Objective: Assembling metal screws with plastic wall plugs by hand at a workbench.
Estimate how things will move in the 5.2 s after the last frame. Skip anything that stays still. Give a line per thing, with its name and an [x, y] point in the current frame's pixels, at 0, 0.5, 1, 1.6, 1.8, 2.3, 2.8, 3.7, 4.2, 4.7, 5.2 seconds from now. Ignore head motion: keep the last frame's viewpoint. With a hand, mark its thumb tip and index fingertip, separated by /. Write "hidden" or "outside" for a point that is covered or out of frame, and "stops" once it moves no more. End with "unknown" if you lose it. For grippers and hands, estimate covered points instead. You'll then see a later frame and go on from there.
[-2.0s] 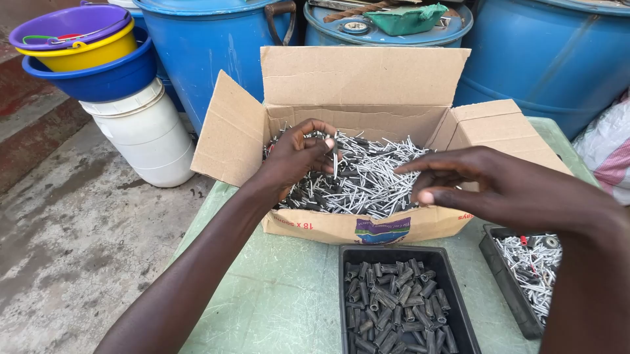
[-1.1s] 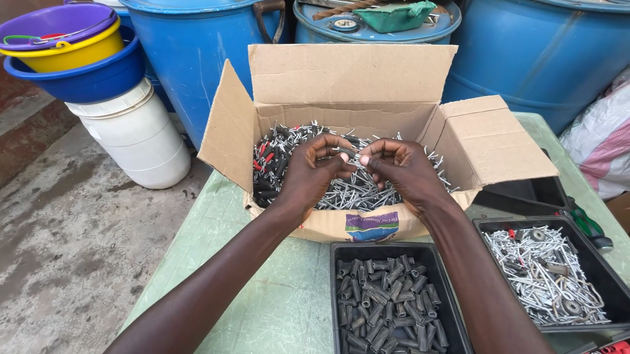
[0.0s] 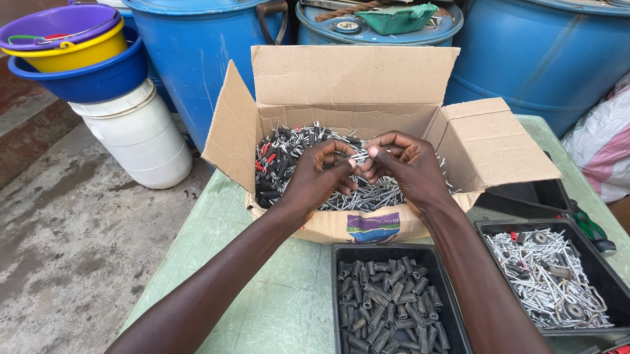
thin silver metal pins: [362, 155] [391, 137] [413, 140] [400, 161] hidden hidden hidden hidden hidden hidden hidden
left hand: [353, 162]/[358, 155] [356, 158]/[362, 154] [337, 150]/[353, 145] [335, 153]/[352, 147] [339, 155]/[344, 146] [353, 163]/[356, 152] [352, 157]/[355, 151] [356, 183]/[364, 166] [323, 144]/[327, 130] [298, 131]/[300, 117] [368, 167]/[369, 136]
right hand: [369, 150]/[363, 145] [384, 141]/[379, 137] [413, 149]/[409, 151] [391, 173]/[397, 166] [401, 167]/[407, 147] [364, 163]/[354, 156] [383, 156]/[377, 138] [398, 184]/[382, 176] [387, 233]/[375, 213] [322, 180]/[319, 173] [399, 167]/[394, 155]

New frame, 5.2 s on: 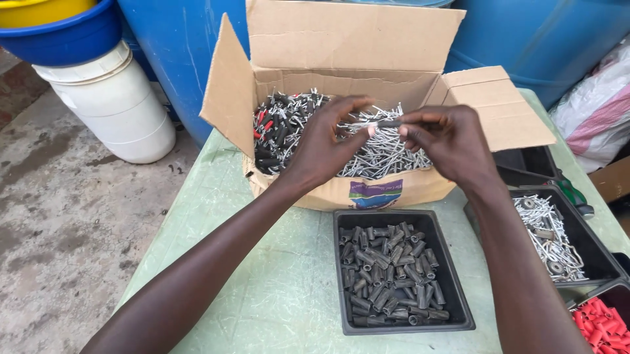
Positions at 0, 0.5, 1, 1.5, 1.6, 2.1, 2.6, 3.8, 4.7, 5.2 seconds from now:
black plastic sleeve: [389, 124] [388, 136] [388, 129] [371, 118] [368, 116] [399, 102] [367, 125] [344, 115] [361, 121] [383, 113]
thin silver metal pins: [374, 125] [371, 138] [375, 135] [369, 134] [365, 135] [393, 117] [376, 129] hidden hidden hidden
left hand: [372, 132]/[375, 100] [367, 144]/[379, 146] [369, 142]/[385, 148] [367, 136]/[378, 134] [373, 138]/[380, 130] [357, 128]/[365, 131] [362, 123]/[371, 115] [342, 123]/[348, 110] [358, 129]/[363, 114] [349, 109]/[357, 105]
right hand: [403, 133]/[398, 120] [382, 149]/[379, 121] [388, 136]/[384, 118] [368, 134]/[365, 123] [364, 130]/[363, 114] [392, 114]/[383, 110] [377, 135]/[371, 127] [385, 122]/[379, 118] [379, 127]/[375, 110] [394, 113]/[390, 110]

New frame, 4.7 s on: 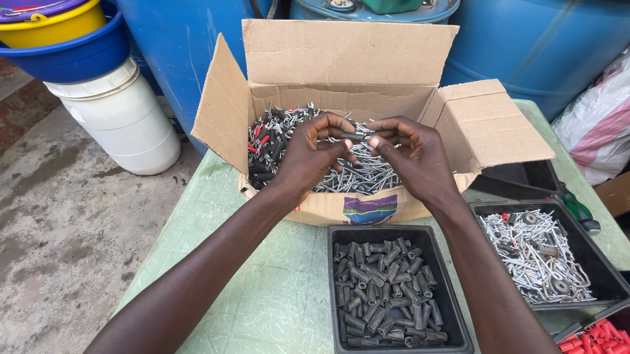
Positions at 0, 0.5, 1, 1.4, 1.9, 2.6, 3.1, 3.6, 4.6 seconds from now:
black plastic sleeve: [353, 137] [373, 129] hidden hidden hidden hidden hidden hidden hidden
black plastic sleeve: hidden hidden hidden hidden [341, 139] [383, 127] [386, 125] [389, 125] [374, 140]
thin silver metal pins: hidden hidden hidden hidden hidden [358, 129] [345, 118] hidden hidden
left hand: [350, 145]/[356, 130] [341, 125]/[349, 121] [294, 103]/[302, 94] [292, 102]/[299, 93] [318, 116]/[328, 107] [342, 135]/[356, 135] [339, 137]/[349, 136] [346, 140]/[357, 138] [369, 147]/[376, 127]
right hand: [372, 142]/[367, 125] [384, 129]/[380, 126] [365, 166]/[352, 163] [321, 153]/[311, 152] [347, 147]/[337, 141] [384, 135]/[379, 126] [390, 128]/[374, 130] [386, 136]/[385, 125] [373, 148]/[372, 134]

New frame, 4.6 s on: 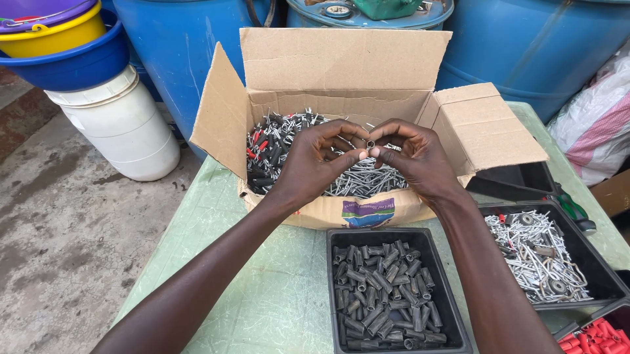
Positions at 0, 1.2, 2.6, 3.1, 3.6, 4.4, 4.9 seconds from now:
black plastic sleeve: hidden hidden [359, 96] [365, 151] [353, 150] [348, 140] [349, 137]
bent silver metal pins: hidden hidden [345, 90] [347, 138] [366, 154] [418, 132] [399, 122]
left hand: [365, 152]/[371, 131] [311, 115]/[312, 107] [316, 122]/[319, 106] [362, 149]/[365, 137] [356, 157]/[360, 148] [349, 146]/[359, 147] [350, 145]/[356, 145]
right hand: [369, 152]/[368, 139] [401, 246]/[386, 232] [355, 107]/[348, 98] [361, 166]/[360, 136] [373, 159]/[371, 150] [401, 137]/[403, 134] [393, 136]/[387, 122]

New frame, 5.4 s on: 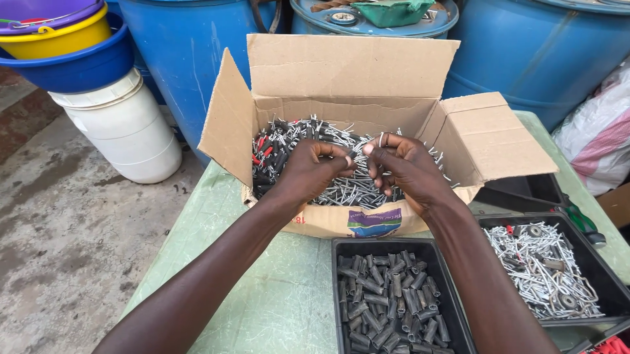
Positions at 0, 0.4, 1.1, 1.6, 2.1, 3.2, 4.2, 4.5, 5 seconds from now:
bent silver metal pins: [381, 141] hidden hidden [389, 155] [390, 155] [403, 149] [422, 145] [433, 120] hidden
left hand: [350, 160]/[355, 159] [358, 165]/[359, 162] [361, 168]/[361, 160] [358, 169]/[360, 163] stops
right hand: [365, 151]/[363, 152] [371, 146]/[371, 149] [373, 146]/[372, 153] [390, 136]/[376, 146] [380, 142]/[378, 144] [373, 149]/[372, 151] [425, 126]/[420, 125] [425, 98]/[424, 100] [424, 114]/[413, 111]

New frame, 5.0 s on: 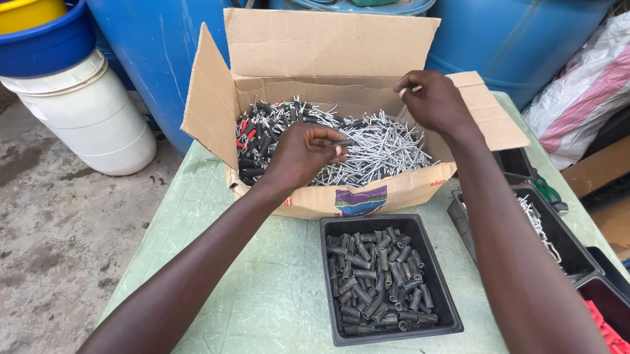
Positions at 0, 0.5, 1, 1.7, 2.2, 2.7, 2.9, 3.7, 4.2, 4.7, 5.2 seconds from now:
black plastic sleeve: [345, 144] [320, 120] [338, 127] [339, 124] hidden hidden hidden hidden hidden hidden hidden
black plastic sleeve with metal pins: hidden hidden hidden hidden hidden hidden hidden [331, 126] [343, 133] [351, 124] [344, 133]
left hand: [341, 152]/[347, 138] [325, 129]/[330, 124] [342, 132]/[346, 130] [345, 132]/[349, 139] [326, 126]/[338, 122] [282, 100]/[293, 96] [283, 102]/[292, 89] [301, 116]/[305, 98] [343, 133]/[345, 127] [332, 130]/[341, 117] [348, 144]/[353, 129]
right hand: [406, 94]/[394, 91] [344, 147]/[339, 122] [342, 144]/[336, 135] [341, 138]/[334, 125] [378, 144]/[367, 125] [365, 191]/[352, 168] [322, 138]/[314, 131] [331, 124]/[325, 120] [341, 140]/[335, 130] [351, 138]/[348, 123] [348, 135]/[349, 125]

